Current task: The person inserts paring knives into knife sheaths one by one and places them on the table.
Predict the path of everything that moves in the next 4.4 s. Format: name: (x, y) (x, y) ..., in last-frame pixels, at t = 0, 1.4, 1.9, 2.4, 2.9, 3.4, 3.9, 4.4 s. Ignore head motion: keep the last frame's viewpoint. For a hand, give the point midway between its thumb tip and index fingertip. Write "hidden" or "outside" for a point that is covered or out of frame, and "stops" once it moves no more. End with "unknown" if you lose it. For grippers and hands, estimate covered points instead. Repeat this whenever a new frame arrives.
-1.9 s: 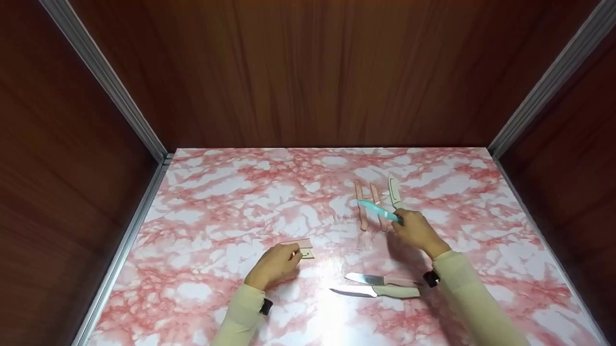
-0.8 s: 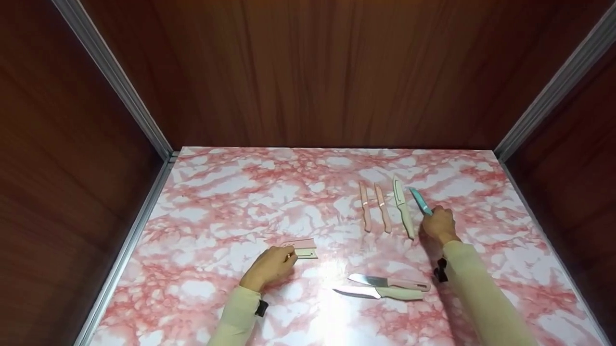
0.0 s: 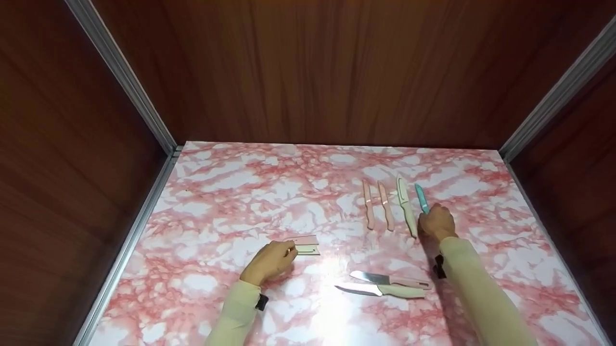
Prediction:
left hand: (299, 251) (314, 233) (313, 234) (310, 233) (305, 236) (309, 242) stops
right hand: (431, 212) (405, 249) (404, 252) (403, 253) (400, 262) (401, 274) (401, 275) (398, 266)

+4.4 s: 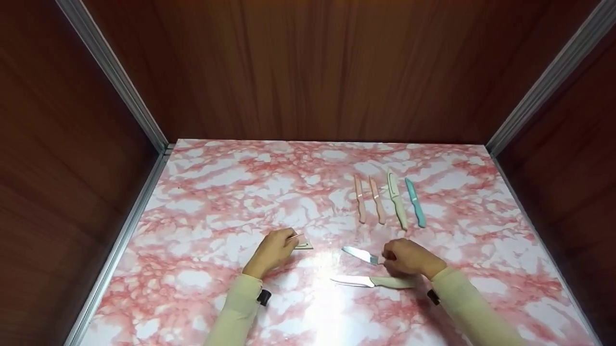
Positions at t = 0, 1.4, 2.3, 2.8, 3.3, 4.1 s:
pink-handled paring knife: (379, 260) (368, 236) (365, 235) (367, 237) (365, 242) (364, 244)
pink knife sheath: (297, 237) (308, 235) (313, 235) (313, 235) (315, 240) (319, 243)
left hand: (301, 239) (314, 236) (319, 237) (319, 236) (321, 241) (327, 242)
right hand: (389, 258) (376, 234) (371, 233) (371, 234) (372, 239) (372, 240)

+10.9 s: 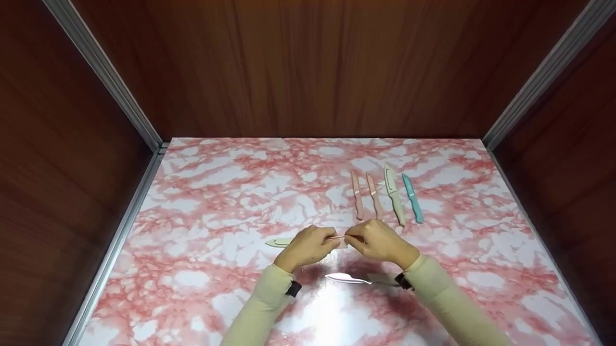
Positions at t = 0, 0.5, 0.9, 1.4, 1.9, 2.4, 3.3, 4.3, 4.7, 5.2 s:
pink-handled paring knife: (346, 240) (358, 235) (364, 230) (381, 221) (404, 218) (428, 206) (432, 200) stops
pink knife sheath: (334, 240) (338, 237) (342, 232) (360, 219) (385, 209) (415, 193) (424, 187) stops
pale green knife sheath: (279, 242) (279, 242) (279, 242) (279, 242) (287, 242) (287, 239) (292, 239) (286, 234) (291, 231) (293, 231)
left hand: (341, 241) (328, 236) (315, 232) (300, 238) stops
right hand: (355, 239) (363, 233) (369, 227) (386, 220) (412, 215) (433, 204) (440, 200) (439, 204) (438, 204) (394, 230)

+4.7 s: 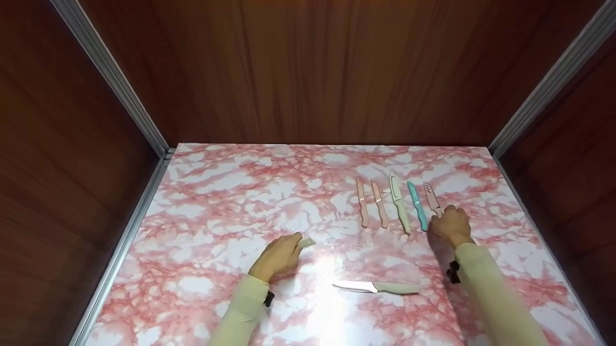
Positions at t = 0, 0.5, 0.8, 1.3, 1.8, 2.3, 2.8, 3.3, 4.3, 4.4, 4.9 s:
pale green-handled paring knife: (376, 287) (376, 287) (376, 287) (377, 287) (377, 284) (373, 275) (373, 256) (372, 249) stops
right hand: (444, 212) (400, 239) (390, 258) (392, 284) (390, 282) (383, 273) (385, 256) (378, 247) stops

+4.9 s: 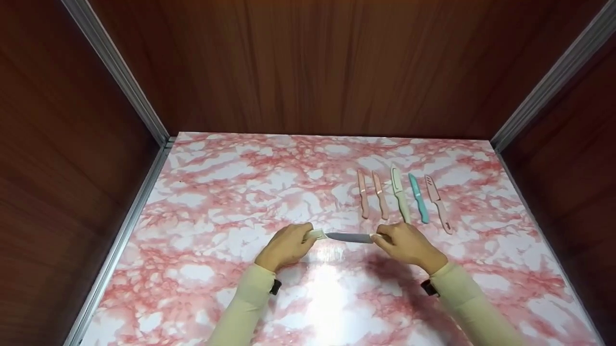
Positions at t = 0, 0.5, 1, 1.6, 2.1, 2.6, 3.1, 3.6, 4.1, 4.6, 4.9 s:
pale green-handled paring knife: (372, 238) (370, 239) (369, 240) (368, 241) (367, 241) (365, 242) (363, 244) (361, 243) stops
pale green knife sheath: (315, 235) (317, 238) (320, 240) (322, 242) (323, 242) (325, 243) (330, 244) stops
left hand: (316, 236) (319, 239) (320, 241) (323, 242) (324, 242) (326, 243) (330, 244) (332, 244) stops
right hand: (379, 237) (379, 238) (380, 240) (378, 239) (378, 239) (375, 239) (371, 241) (368, 242) stops

